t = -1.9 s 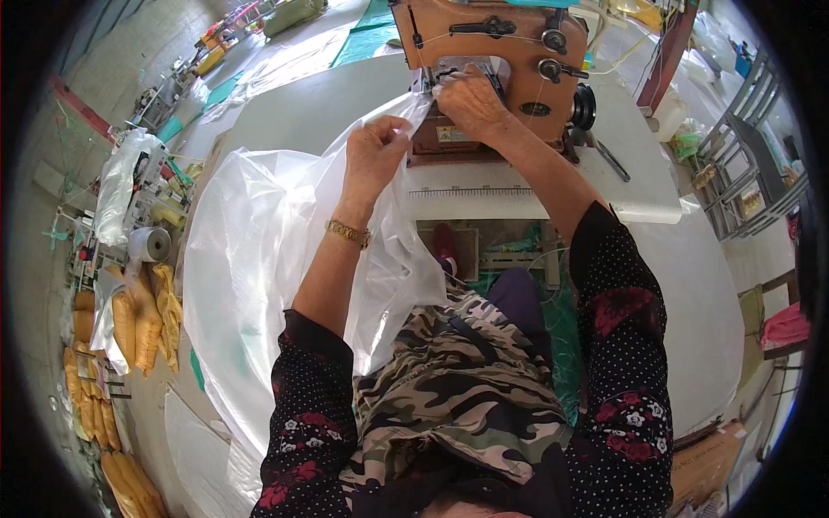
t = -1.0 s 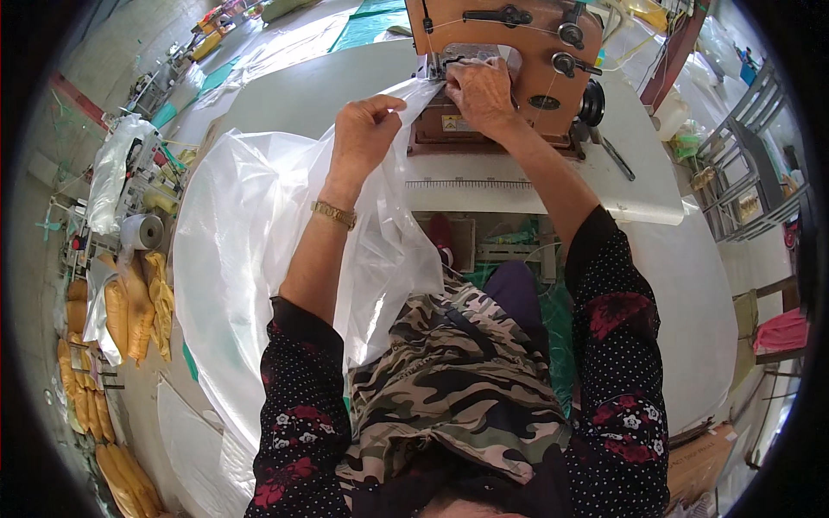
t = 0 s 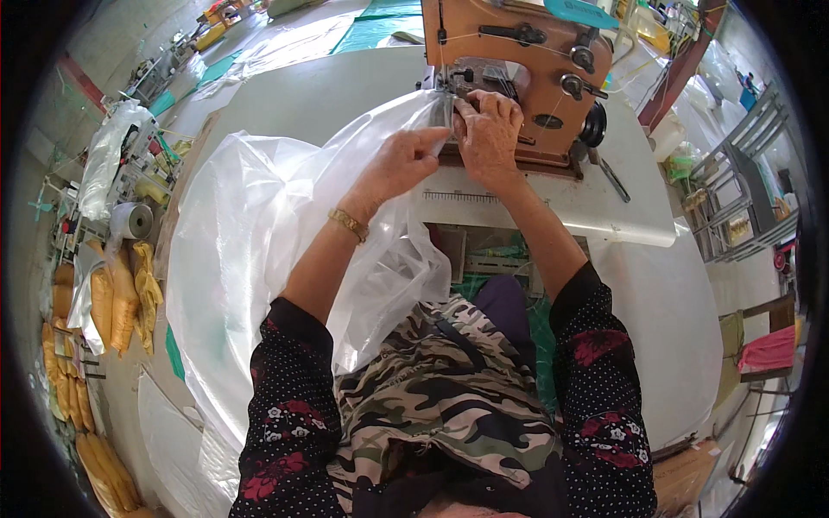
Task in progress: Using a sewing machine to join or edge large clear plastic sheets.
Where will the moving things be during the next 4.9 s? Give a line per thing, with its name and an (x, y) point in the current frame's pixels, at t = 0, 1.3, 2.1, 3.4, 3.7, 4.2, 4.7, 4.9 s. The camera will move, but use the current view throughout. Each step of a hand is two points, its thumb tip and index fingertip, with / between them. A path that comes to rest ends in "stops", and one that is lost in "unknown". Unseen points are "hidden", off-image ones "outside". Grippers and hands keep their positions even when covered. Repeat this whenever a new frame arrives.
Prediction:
left hand: (431, 161)/(444, 134) (435, 121)/(446, 106) (436, 131)/(443, 109) stops
right hand: (455, 119)/(458, 102) (453, 115)/(455, 95) (447, 115)/(442, 95) (449, 117)/(444, 97) (452, 118)/(448, 97) (452, 128)/(445, 100) (457, 109)/(455, 73) (454, 22)/outside

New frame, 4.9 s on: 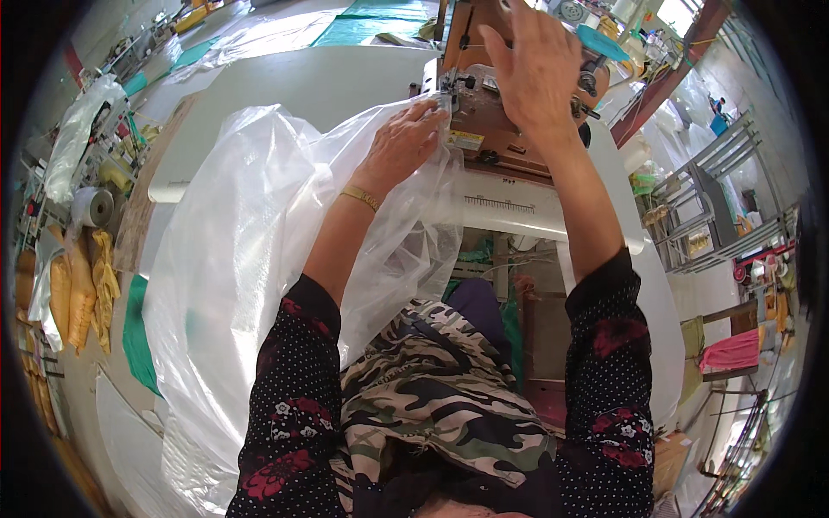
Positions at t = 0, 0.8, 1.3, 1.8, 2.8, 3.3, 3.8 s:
large clear plastic sheet: (275, 227) (281, 220) (281, 223) (285, 214) (287, 244) (285, 250) (287, 268)
left hand: (431, 136)/(446, 112) (431, 141)/(443, 113) (431, 141)/(443, 116) (433, 127)/(443, 109) (342, 300)/(336, 285) (387, 303)/(380, 290) (402, 286)/(397, 284)
right hand: (488, 33)/(507, 0) outside (449, 151)/(463, 160) (439, 158)/(441, 178) (436, 277)/(447, 265) (446, 268)/(460, 259) (424, 305)/(433, 306)

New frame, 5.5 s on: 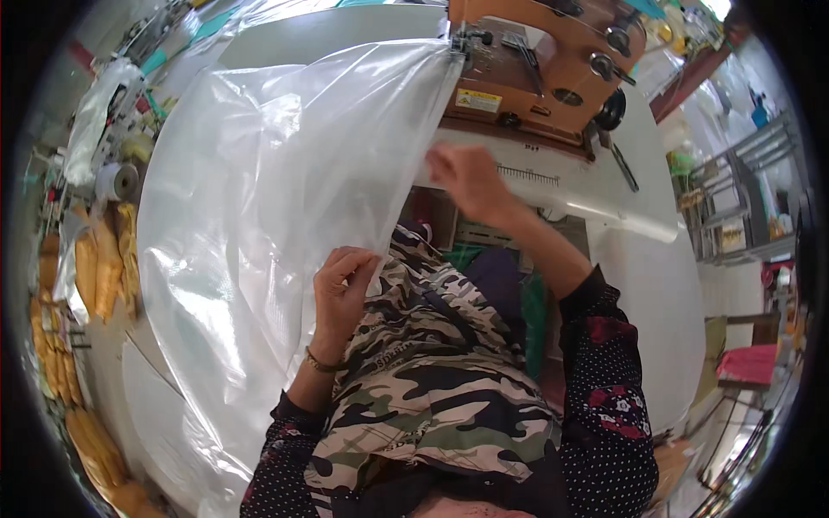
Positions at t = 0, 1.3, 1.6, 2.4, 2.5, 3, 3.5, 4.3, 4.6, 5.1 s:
large clear plastic sheet: (272, 201) (255, 229) (256, 227) (247, 228) (248, 230) (273, 224) (279, 201) (310, 165) (303, 155) (288, 142)
left hand: (371, 263)/(371, 257) (374, 243)/(369, 238) (365, 235)/(362, 235) (335, 232)/(341, 202) (342, 234)/(346, 202) (421, 256)/(431, 237) (398, 254)/(404, 230) (441, 229)/(448, 211) (427, 191)/(435, 170) (444, 127)/(452, 114)
right hand: (428, 162)/(429, 162) (407, 192)/(399, 184) (433, 120)/(431, 111) (439, 82)/(442, 75) (439, 81)/(441, 75) (440, 86)/(450, 68) (447, 83)/(464, 64) (458, 99)/(453, 75) stops

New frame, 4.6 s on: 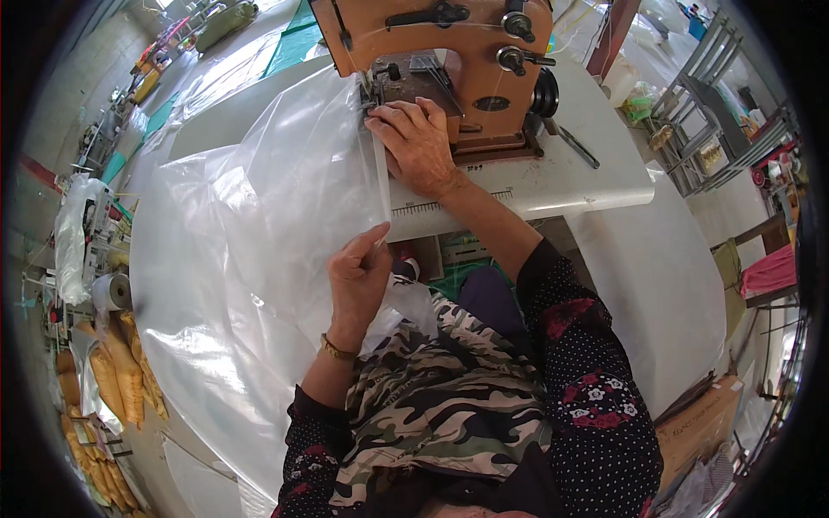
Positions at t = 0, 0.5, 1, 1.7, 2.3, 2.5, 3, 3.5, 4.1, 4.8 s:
large clear plastic sheet: (259, 253) (242, 245) (231, 252) (240, 244) (254, 257) (257, 249) (255, 238) (252, 241) (256, 266) (254, 254)
left hand: (383, 249)/(384, 226) (378, 183)/(381, 166) (264, 89)/(240, 76) (284, 148)/(280, 149) (327, 199)/(325, 197) (327, 199)/(324, 200) (324, 201)/(325, 198) (322, 198)/(323, 196) (312, 183)/(310, 180) (353, 280)/(337, 264)
right hand: (386, 147)/(371, 123) (383, 151)/(371, 128) (399, 147)/(376, 124) (395, 144)/(381, 128) (367, 148)/(356, 138) (370, 156)/(359, 147) (368, 164)/(354, 152) (366, 167)/(353, 158) (377, 186)/(369, 158) (435, 267)/(460, 230)

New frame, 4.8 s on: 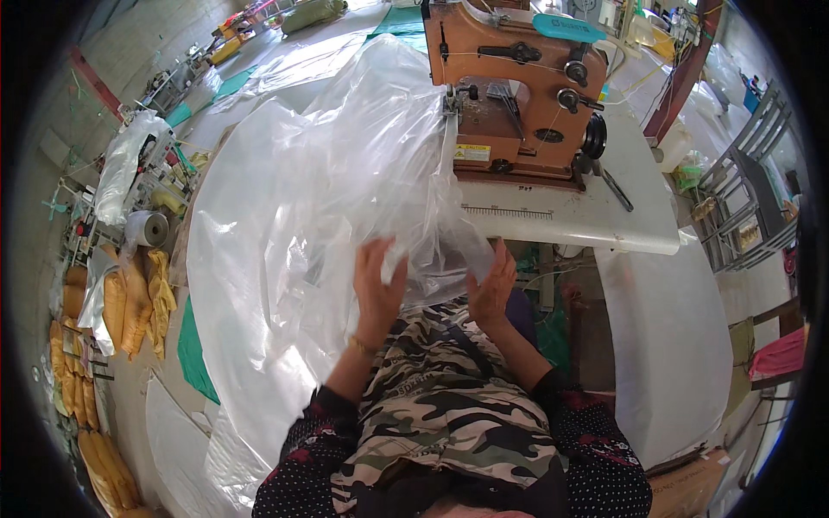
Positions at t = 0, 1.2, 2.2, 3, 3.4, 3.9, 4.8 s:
large clear plastic sheet: (317, 214) (308, 268) (300, 278) (296, 286) (293, 291) (261, 264) (305, 315)
left hand: (400, 258)/(391, 239) (350, 322)/(352, 324) (394, 337)/(394, 334) (394, 351)/(393, 347) (377, 353)/(378, 351) (360, 368)/(371, 357) (405, 347)/(408, 332)
right hand: (471, 272)/(502, 242) (466, 328)/(468, 328) (435, 369)/(437, 353) (389, 395)/(396, 389) (408, 373)/(410, 359) (290, 293)/(281, 281) (419, 293)/(411, 289)

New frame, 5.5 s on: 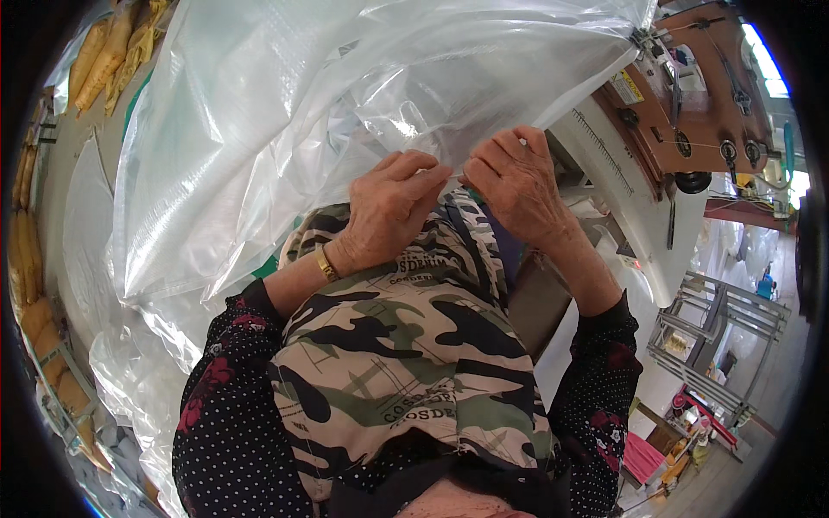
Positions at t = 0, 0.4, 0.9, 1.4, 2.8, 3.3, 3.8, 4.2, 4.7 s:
large clear plastic sheet: (298, 110) (308, 100) (366, 37) (349, 18) outside (385, 19) (382, 13) (376, 27) (392, 23)
left hand: (436, 187)/(447, 172) (436, 198)/(460, 165) (443, 183)/(467, 161) (446, 182)/(469, 167) (591, 82)/(590, 77) (415, 136)/(422, 101) (448, 174)/(464, 149) (532, 105)/(534, 105) (545, 96)/(548, 106)
right hand: (471, 181)/(476, 176) (479, 160)/(494, 152) (498, 141)/(527, 128) (533, 100)/(562, 94) (610, 70)/(596, 64) (541, 120)/(583, 107) (561, 121)/(570, 116) (553, 118)/(562, 107) (548, 118)/(558, 104)

